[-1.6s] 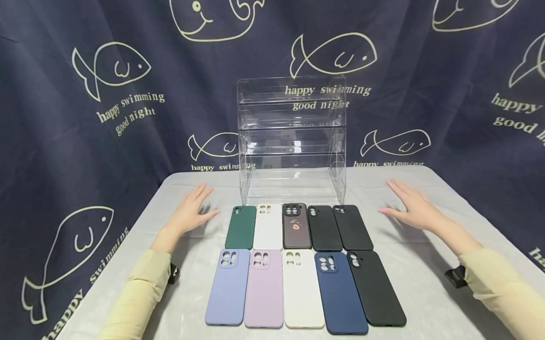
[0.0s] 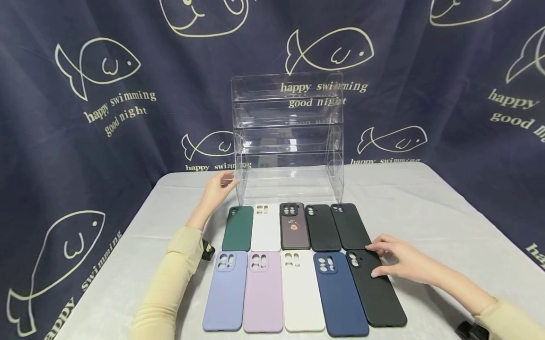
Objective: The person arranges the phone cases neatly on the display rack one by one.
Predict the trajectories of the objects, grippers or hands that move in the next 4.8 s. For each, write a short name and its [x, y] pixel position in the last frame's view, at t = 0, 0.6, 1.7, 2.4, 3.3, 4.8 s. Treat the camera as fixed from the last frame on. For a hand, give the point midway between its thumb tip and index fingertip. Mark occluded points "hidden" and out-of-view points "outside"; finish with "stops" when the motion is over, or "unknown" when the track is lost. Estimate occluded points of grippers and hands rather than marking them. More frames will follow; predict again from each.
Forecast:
black phone case: [376, 286] [378, 293] [382, 271] [377, 223] [365, 164] [329, 87]
right hand: [374, 263] [380, 269] [388, 239] [389, 193] [384, 137] [350, 60]

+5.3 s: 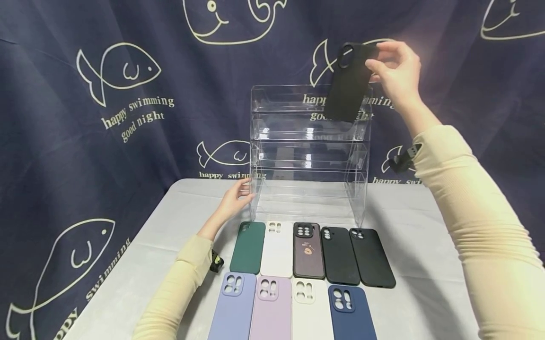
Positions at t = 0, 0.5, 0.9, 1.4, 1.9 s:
black phone case: [351, 82] [346, 72] [342, 67] [338, 71] [336, 78]
right hand: [377, 55] [372, 43] [370, 40] [361, 46] [359, 52]

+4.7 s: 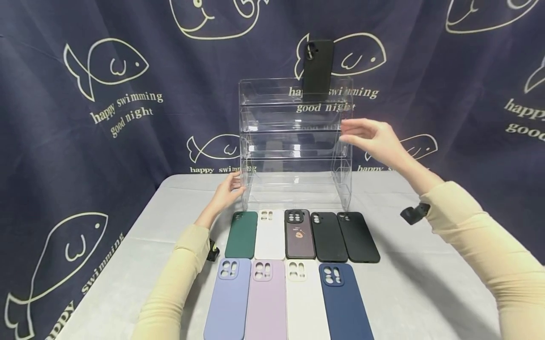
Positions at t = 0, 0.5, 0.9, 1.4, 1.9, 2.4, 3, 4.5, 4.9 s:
navy blue phone case: [346, 304] [346, 304] [346, 304] [346, 304] [346, 304] [349, 313] [349, 311] [350, 263] [352, 240]
right hand: [349, 131] [348, 169] [347, 198] [351, 229] [348, 261] [353, 274] [356, 281] [368, 233] [372, 213]

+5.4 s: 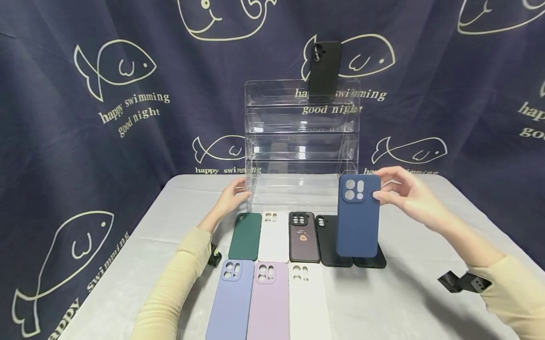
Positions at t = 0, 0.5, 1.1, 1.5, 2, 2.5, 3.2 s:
navy blue phone case: [359, 215] [353, 193] [342, 162] [337, 137] [323, 110] [309, 88] [293, 69]
right hand: [380, 188] [373, 163] [365, 133] [359, 109] [346, 83] [332, 61] [313, 40]

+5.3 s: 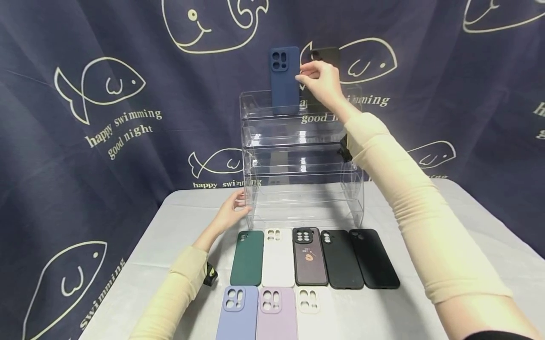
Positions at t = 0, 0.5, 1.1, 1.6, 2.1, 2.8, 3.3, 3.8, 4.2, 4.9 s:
right hand: [304, 70] [321, 78] [340, 89] [340, 111] [337, 135] [336, 189] [329, 232] [323, 267] [322, 288] [327, 304]

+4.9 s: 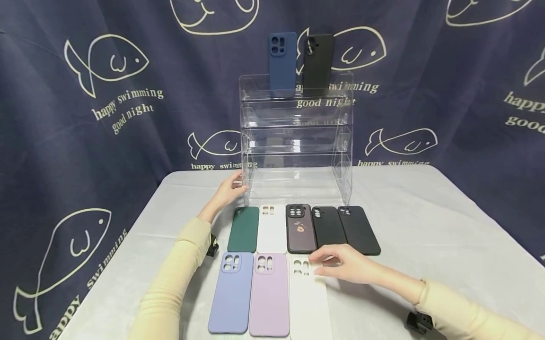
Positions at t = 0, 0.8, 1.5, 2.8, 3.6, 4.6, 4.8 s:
cream white phone case: [309, 296] [311, 299] [314, 288] [316, 241] [323, 207] [323, 151] [324, 142]
right hand: [317, 266] [325, 273] [327, 259] [334, 211] [342, 177] [344, 122] [346, 114]

